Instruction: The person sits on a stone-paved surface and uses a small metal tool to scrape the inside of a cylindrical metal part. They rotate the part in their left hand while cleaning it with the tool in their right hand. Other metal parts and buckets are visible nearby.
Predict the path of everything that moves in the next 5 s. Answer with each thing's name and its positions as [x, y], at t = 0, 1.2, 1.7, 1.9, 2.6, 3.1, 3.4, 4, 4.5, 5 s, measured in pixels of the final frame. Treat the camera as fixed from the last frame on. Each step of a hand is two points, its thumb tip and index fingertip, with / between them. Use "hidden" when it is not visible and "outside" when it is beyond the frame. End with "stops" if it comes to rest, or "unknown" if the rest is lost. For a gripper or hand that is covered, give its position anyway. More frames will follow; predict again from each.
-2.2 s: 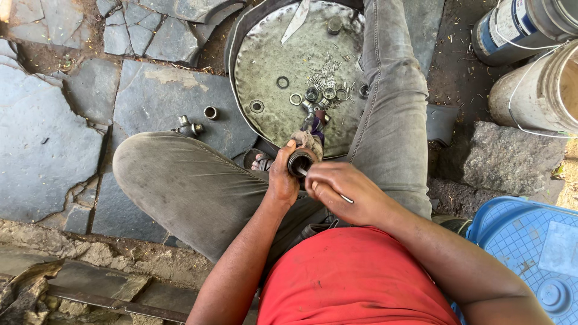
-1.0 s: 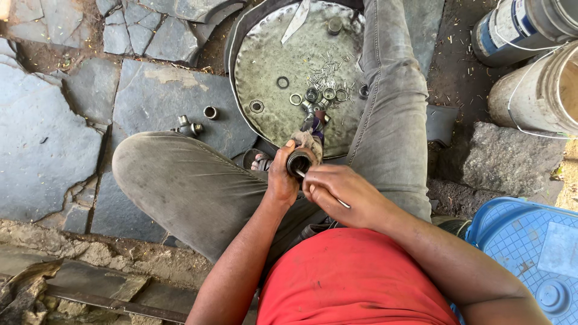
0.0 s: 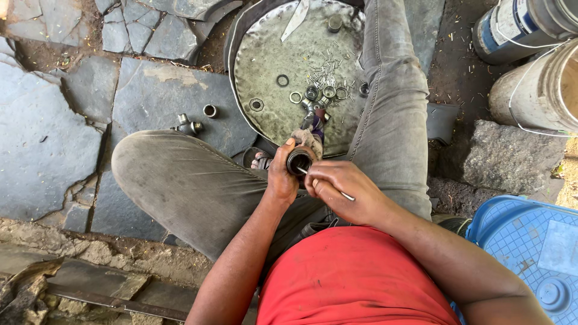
thin metal scraping tool: [325, 183] [319, 194] [317, 198] [320, 190] [321, 195] [322, 190] [323, 186] [327, 183] [348, 171] [342, 207]
left hand: [287, 141]/[308, 156] [285, 143]/[307, 154] [283, 141]/[304, 154] [284, 141]/[306, 155] [286, 138]/[308, 155] [286, 139]/[309, 156] [287, 139]/[310, 155] [287, 138]/[308, 150] [283, 140]/[302, 147] [277, 138]/[305, 162]
right hand: [317, 187]/[316, 191] [309, 200]/[309, 199] [308, 205]/[307, 202] [312, 197]/[310, 196] [313, 201]/[310, 200] [315, 191]/[311, 193] [314, 188]/[312, 190] [316, 183]/[314, 185] [342, 177]/[338, 182] [338, 217]/[340, 212]

